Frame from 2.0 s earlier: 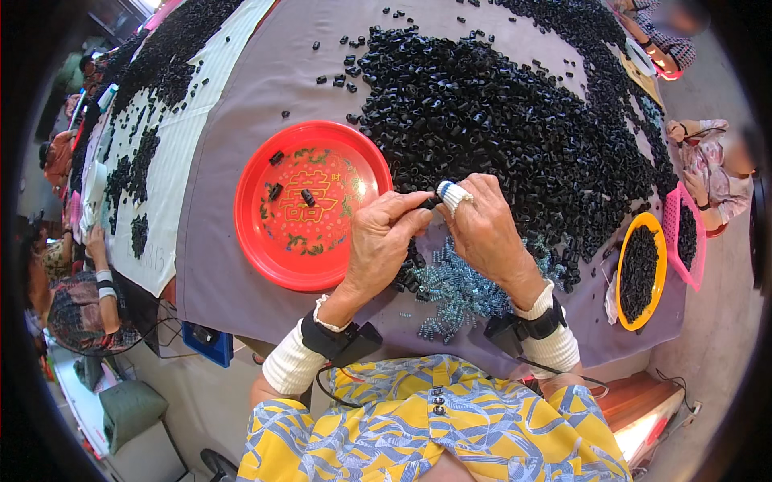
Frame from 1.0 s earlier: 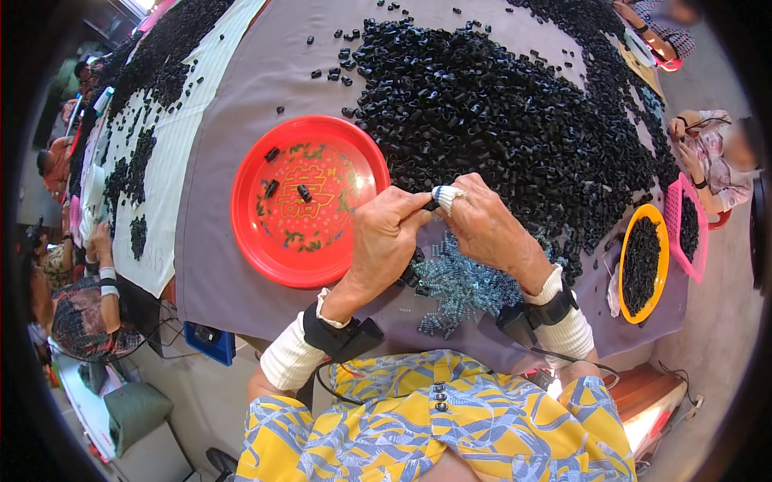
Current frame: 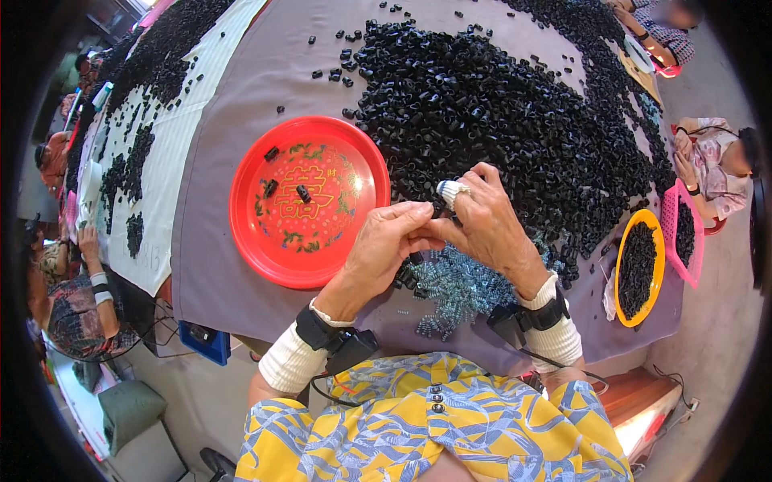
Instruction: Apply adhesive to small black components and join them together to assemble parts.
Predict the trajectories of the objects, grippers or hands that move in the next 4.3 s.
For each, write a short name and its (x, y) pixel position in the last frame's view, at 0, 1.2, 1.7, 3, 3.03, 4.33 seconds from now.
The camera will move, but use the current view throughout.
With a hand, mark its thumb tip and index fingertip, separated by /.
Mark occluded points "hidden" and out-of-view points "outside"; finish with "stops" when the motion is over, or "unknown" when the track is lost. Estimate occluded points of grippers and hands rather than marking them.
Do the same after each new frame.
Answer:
black plastic cord-lock piece: (438, 211) (441, 215) (336, 192) (323, 193) stops
left hand: (421, 205)/(437, 212) (425, 210)/(440, 218) (337, 202)/(342, 206) (363, 260)/(356, 246) (363, 257)/(357, 244) (388, 211)/(387, 207)
right hand: (430, 223)/(450, 206) (433, 226)/(455, 216) (444, 222)/(459, 211) (415, 322)/(414, 317) (410, 326)/(410, 320) (409, 211)/(414, 207)

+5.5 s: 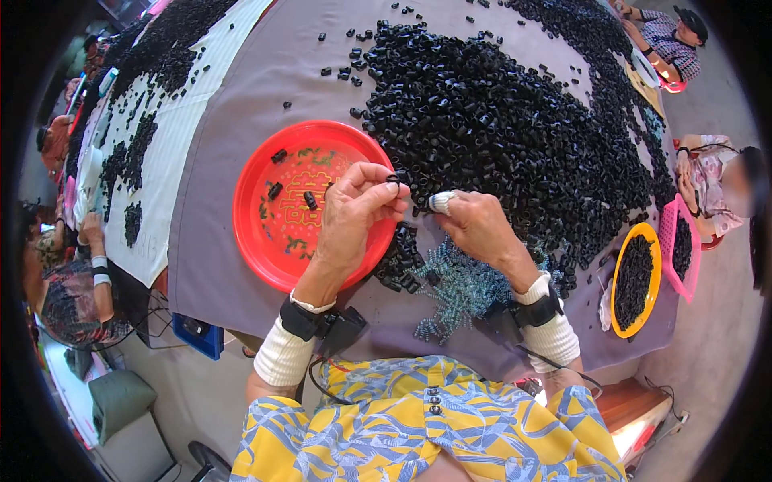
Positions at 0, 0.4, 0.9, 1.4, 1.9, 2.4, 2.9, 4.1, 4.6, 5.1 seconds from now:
black plastic cord-lock piece: (397, 178) (392, 183) (405, 188) (402, 189) (406, 193) (422, 201) (436, 204) (441, 208) (426, 194) (415, 192)
left hand: (388, 183)/(391, 177) (385, 187)/(387, 179) (402, 193)/(404, 184) (403, 195)/(403, 187) (404, 198)/(405, 189) (416, 206)/(418, 196) (433, 211)/(432, 196) (439, 216)/(442, 199) (426, 202)/(427, 185) (415, 197)/(416, 183)
right hand: (439, 216)/(440, 209) (447, 224)/(449, 220) (452, 219)/(461, 216) (456, 218)/(460, 218) (448, 220)/(455, 216) (449, 221)/(453, 209) (448, 216)/(456, 207) (449, 215)/(457, 204) (455, 209)/(458, 201) (455, 227)/(457, 225)

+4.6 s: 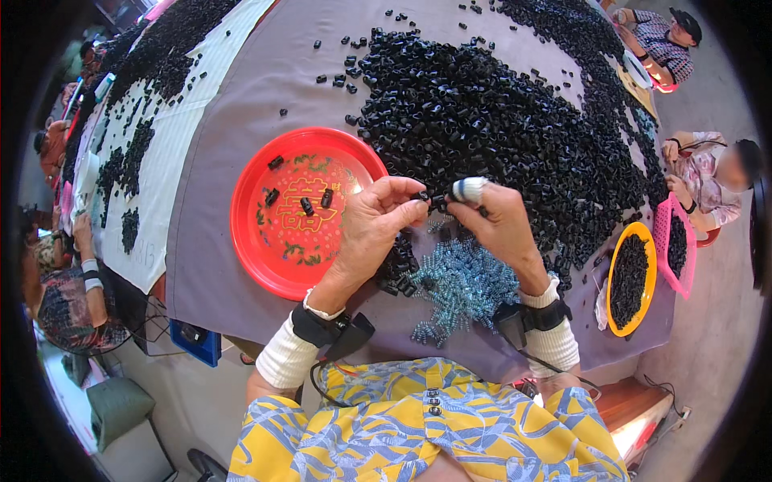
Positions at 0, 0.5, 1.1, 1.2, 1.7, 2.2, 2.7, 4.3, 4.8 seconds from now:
black plastic cord-lock piece: (421, 198) (411, 196) (405, 195) (406, 195) (398, 194) (406, 196) (423, 199) (435, 202) (435, 205)
left hand: (421, 205)/(422, 189) (411, 201)/(411, 188) (403, 201)/(405, 188) (404, 202)/(406, 186) (399, 199)/(401, 185) (405, 203)/(408, 189) (419, 203)/(421, 191) (427, 213)/(433, 192) (424, 215)/(432, 196)
right hand: (450, 212)/(453, 205) (451, 231)/(452, 229) (451, 215)/(455, 213) (446, 217)/(448, 215) (419, 225)/(418, 220) (433, 217)/(446, 213) (432, 218)/(445, 210) (445, 209)/(452, 202) (446, 215)/(451, 206)

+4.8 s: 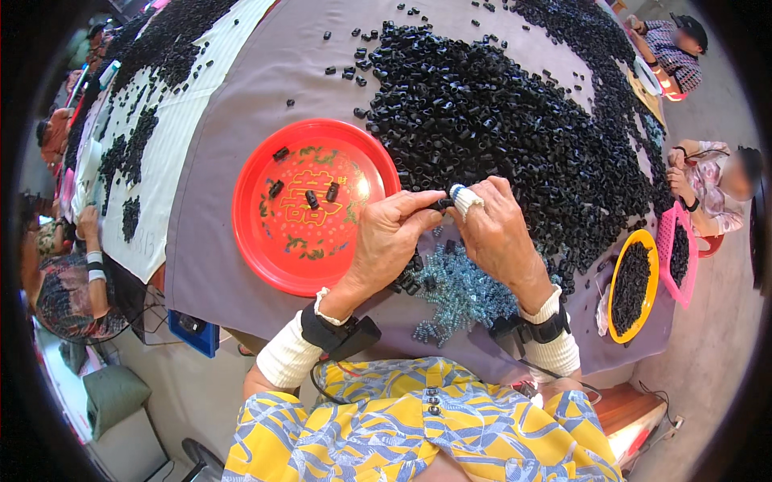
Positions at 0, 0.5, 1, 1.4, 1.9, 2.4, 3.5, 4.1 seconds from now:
right hand: (453, 215)/(459, 206) (459, 224)/(461, 217) (458, 226)/(458, 220) (457, 225)/(460, 221) (448, 219)/(454, 213) (431, 223)/(451, 208) (453, 209)/(459, 201) (447, 210)/(455, 201)

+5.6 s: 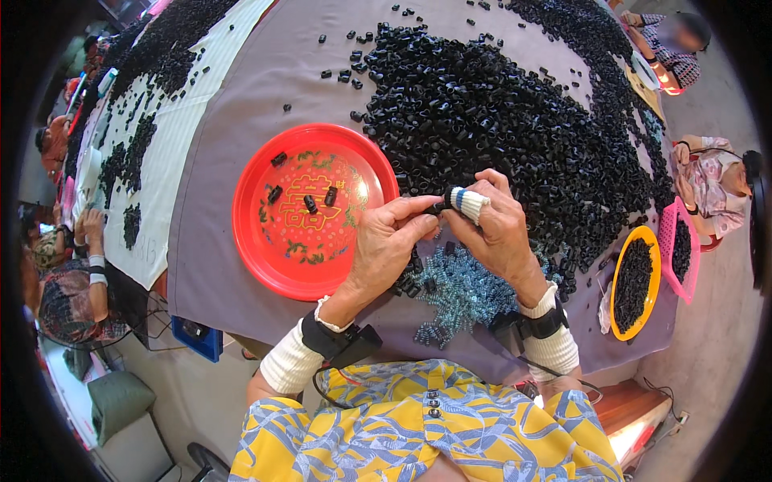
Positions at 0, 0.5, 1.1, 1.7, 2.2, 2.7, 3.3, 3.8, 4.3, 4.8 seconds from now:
left hand: (429, 219)/(436, 199) (430, 223)/(437, 205) (430, 221)/(438, 202) (428, 221)/(435, 200) (431, 216)/(437, 198) (429, 213)/(437, 202) (428, 215)/(437, 204) (426, 221)/(435, 210) (429, 208)/(438, 200) (429, 208)/(444, 216)
right hand: (445, 217)/(457, 208) (451, 222)/(462, 216) (458, 223)/(461, 218) (452, 222)/(456, 218) (453, 220)/(456, 213) (444, 220)/(455, 215) (449, 219)/(455, 220) (454, 228)/(458, 226) (432, 223)/(451, 210) (435, 227)/(457, 214)

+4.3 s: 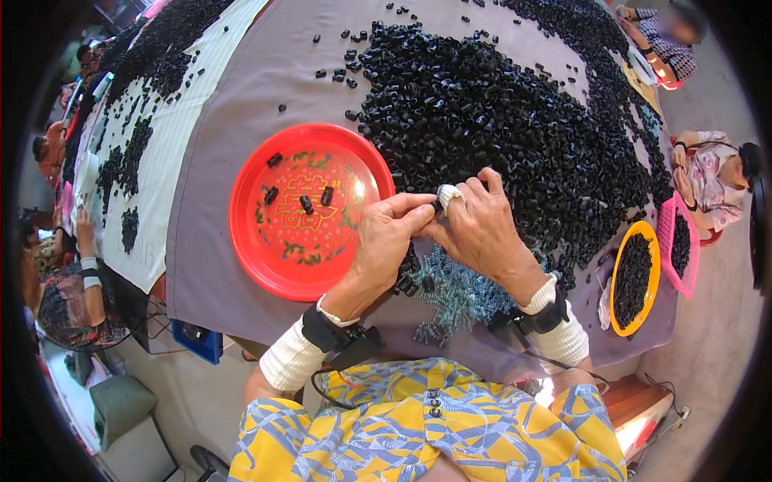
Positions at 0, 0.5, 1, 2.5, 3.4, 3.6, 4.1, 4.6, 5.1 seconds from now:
black plastic cord-lock piece: (438, 206) (440, 210) (443, 213) (326, 214) stops
black plastic cord-lock piece: hidden hidden hidden hidden hidden (435, 207) (413, 203) (426, 209) (436, 217)
left hand: (426, 207)/(435, 199) (426, 207)/(441, 214) (425, 207)/(443, 220) (374, 206)/(388, 210) (405, 200)/(414, 202) (421, 200)/(429, 201) (405, 206)/(412, 192) (422, 216)/(427, 200) (438, 223)/(438, 209)
right hand: (429, 222)/(448, 208) (432, 226)/(454, 212) (437, 227)/(459, 215) (465, 203)/(469, 205) (444, 209)/(449, 203) (447, 215)/(456, 209) (447, 237)/(444, 233) (453, 223)/(466, 220) (448, 220)/(456, 210)

